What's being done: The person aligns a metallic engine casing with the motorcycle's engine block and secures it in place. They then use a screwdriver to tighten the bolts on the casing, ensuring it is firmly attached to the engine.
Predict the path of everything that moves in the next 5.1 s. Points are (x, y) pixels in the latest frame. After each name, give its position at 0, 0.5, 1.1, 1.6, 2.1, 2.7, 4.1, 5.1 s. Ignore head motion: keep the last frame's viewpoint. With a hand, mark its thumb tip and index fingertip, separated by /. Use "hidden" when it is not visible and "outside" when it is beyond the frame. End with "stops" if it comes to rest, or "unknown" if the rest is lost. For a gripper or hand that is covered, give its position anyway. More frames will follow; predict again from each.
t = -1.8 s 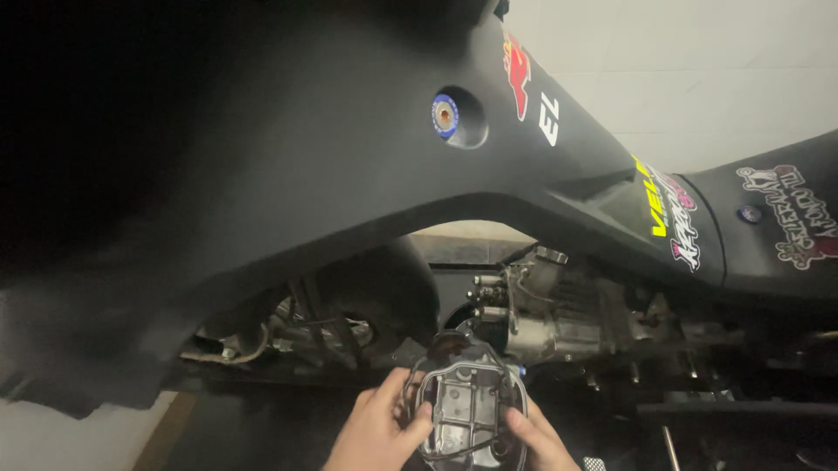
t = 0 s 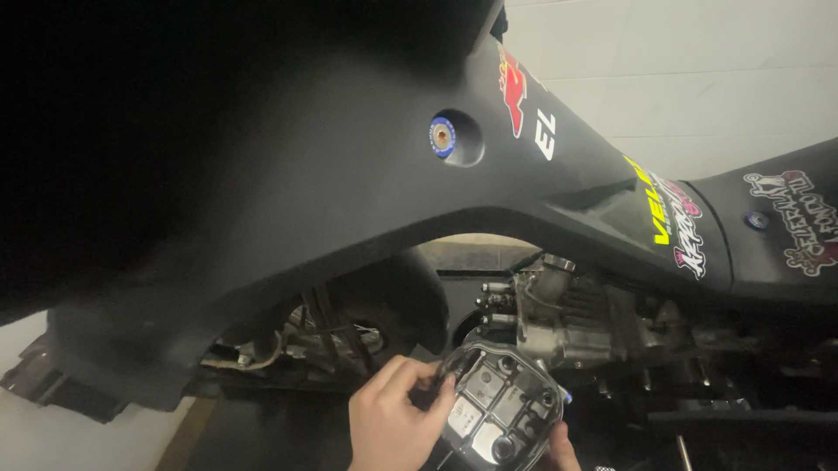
silver metal engine valve cover with gasket: (499, 407) (507, 407) (495, 413) (483, 419) (487, 411) (493, 413) (479, 400) outside
left hand: (448, 378)/(438, 374) (455, 393)/(442, 383) (433, 414)/(456, 373) (453, 434)/(461, 381) (443, 426)/(451, 376) (446, 425)/(450, 375) (442, 412)/(440, 361) (439, 415)/(462, 388)

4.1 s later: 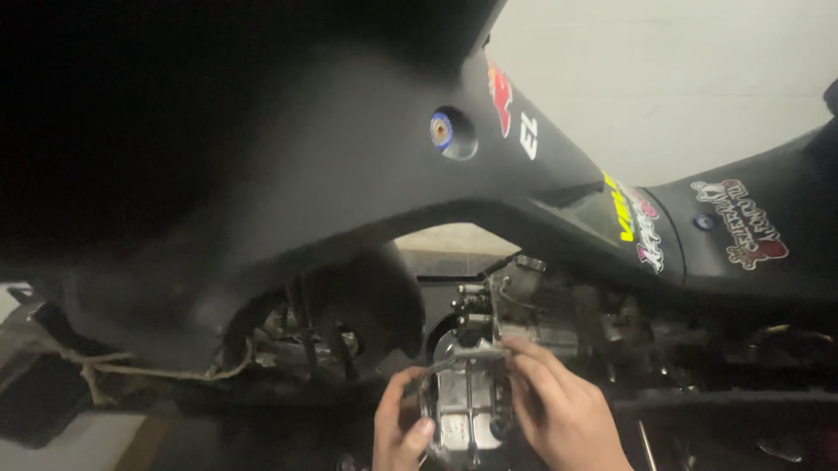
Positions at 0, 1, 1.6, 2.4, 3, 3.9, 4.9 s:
silver metal engine valve cover with gasket: (467, 406) outside (459, 456) (459, 461) (440, 442) outside outside
left hand: (430, 420)/(425, 371) (429, 422)/(450, 395) (413, 425)/(426, 400) (410, 423)/(424, 419) (386, 414)/(427, 396) (429, 464)/(447, 425) outside/(434, 447)
right hand: (511, 386)/(514, 364) (489, 434)/(482, 392) (513, 438)/(496, 406) (499, 437)/(495, 404) outside/(490, 424) (495, 465)/(487, 426) outside/(487, 432)

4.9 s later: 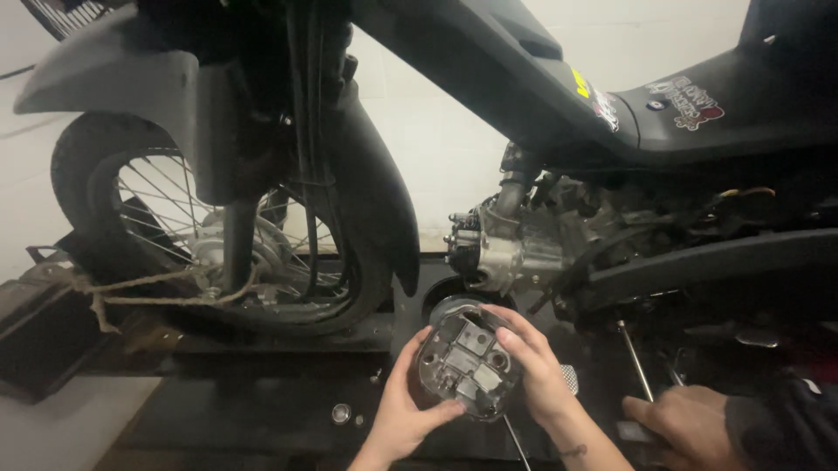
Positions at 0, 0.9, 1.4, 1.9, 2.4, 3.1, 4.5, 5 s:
silver metal engine valve cover with gasket: (467, 364) (458, 379) (453, 387) (448, 380) (423, 294) (448, 272) (441, 253) (439, 244)
right hand: (502, 333)/(480, 310) (476, 398)/(466, 402) (485, 399)/(475, 351) (472, 435)/(477, 349) (457, 352)/(459, 314) (490, 310)/(488, 294) (468, 292)/(468, 281) (468, 278)/(472, 268)

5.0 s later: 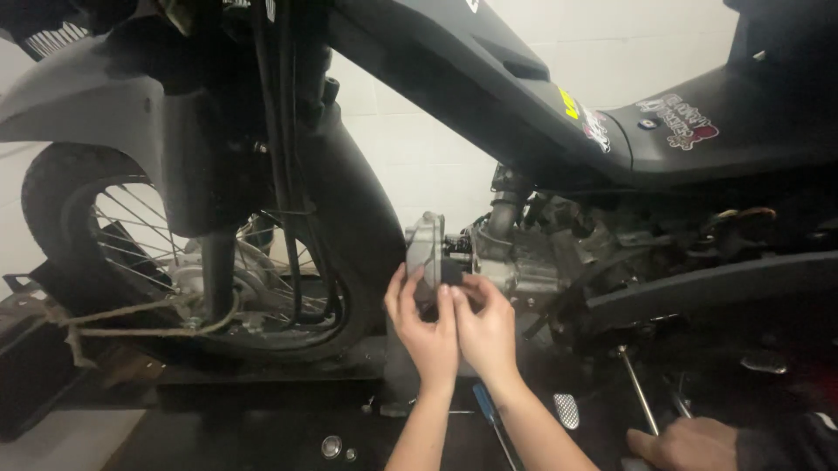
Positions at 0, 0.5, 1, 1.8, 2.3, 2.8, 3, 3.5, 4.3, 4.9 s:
silver metal engine valve cover with gasket: (426, 256) (420, 264) (421, 263) (420, 262) (425, 279) (437, 242) (444, 245) (442, 366) (453, 428) (455, 415)
left hand: (445, 288)/(420, 270) (424, 307)/(411, 294) (415, 302)/(417, 296) (393, 284)/(424, 273) (405, 306)/(430, 292) (432, 266)/(419, 244) (410, 254)/(416, 243) (410, 387)/(413, 324) (420, 433)/(472, 390) (408, 419)/(454, 381)
right hand: (456, 290)/(461, 280) (442, 299)/(443, 280) (444, 298)/(452, 273) (433, 289)/(447, 263) (438, 326)/(448, 270) (459, 280)/(482, 230) (460, 245)/(487, 211) (467, 413)/(460, 351) (441, 381)/(434, 364) (468, 362)/(454, 346)

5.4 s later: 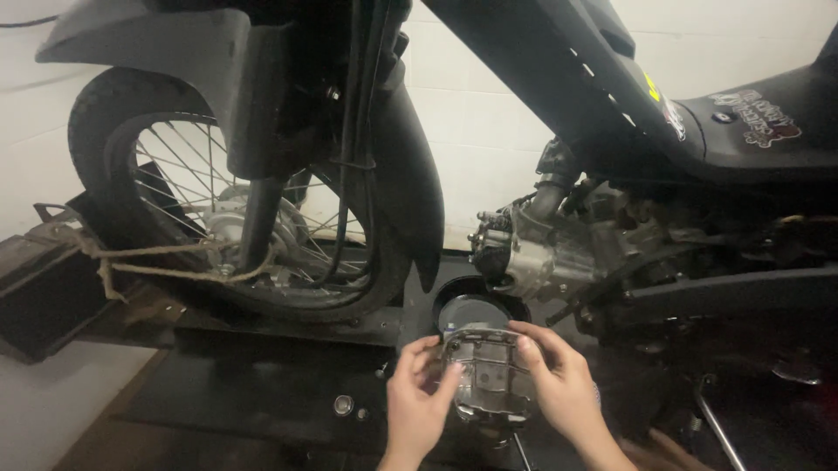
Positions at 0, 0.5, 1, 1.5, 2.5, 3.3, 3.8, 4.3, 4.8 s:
silver metal engine valve cover with gasket: (490, 375) (492, 358) (487, 355) (478, 346) (493, 347) (505, 347) (491, 343) (501, 350) (502, 365)
left hand: (458, 367)/(440, 339) (449, 355)/(446, 366) (447, 328)/(443, 318) (440, 325)/(439, 303) (476, 393)/(449, 325) (459, 334)/(450, 328) (458, 309)/(458, 293) (492, 385)/(482, 347) (492, 405)/(471, 345)
right hand: (522, 342)/(513, 329) (537, 328)/(525, 315) (532, 339)/(525, 321) (522, 323)/(512, 309) (545, 327)/(522, 310) (560, 337)/(548, 308) (533, 341)/(527, 313) (563, 344)/(532, 327) (538, 336)/(540, 305)

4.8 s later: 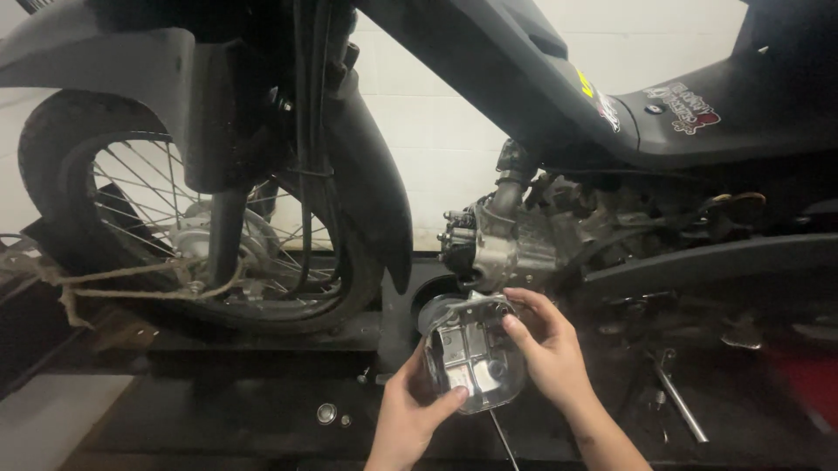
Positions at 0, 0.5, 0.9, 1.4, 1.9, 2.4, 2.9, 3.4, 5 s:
silver metal engine valve cover with gasket: (474, 353) (473, 355) (467, 342) (424, 277) (442, 202) (444, 229) (441, 244) (448, 241) (446, 248)
left hand: (465, 392)/(444, 337) (464, 393)/(433, 328) (475, 396)/(429, 325) (429, 314)/(385, 266) (434, 249)/(424, 201) (445, 275)/(423, 217) (455, 279)/(415, 237) (456, 285)/(427, 229) (424, 226)/(430, 213)
right hand: (505, 323)/(507, 293) (507, 326)/(510, 312) (491, 304)/(492, 274) (472, 249)/(431, 209) (477, 175)/(448, 144) (462, 192)/(440, 176) (459, 204)/(437, 195) (461, 199)/(452, 202) unknown

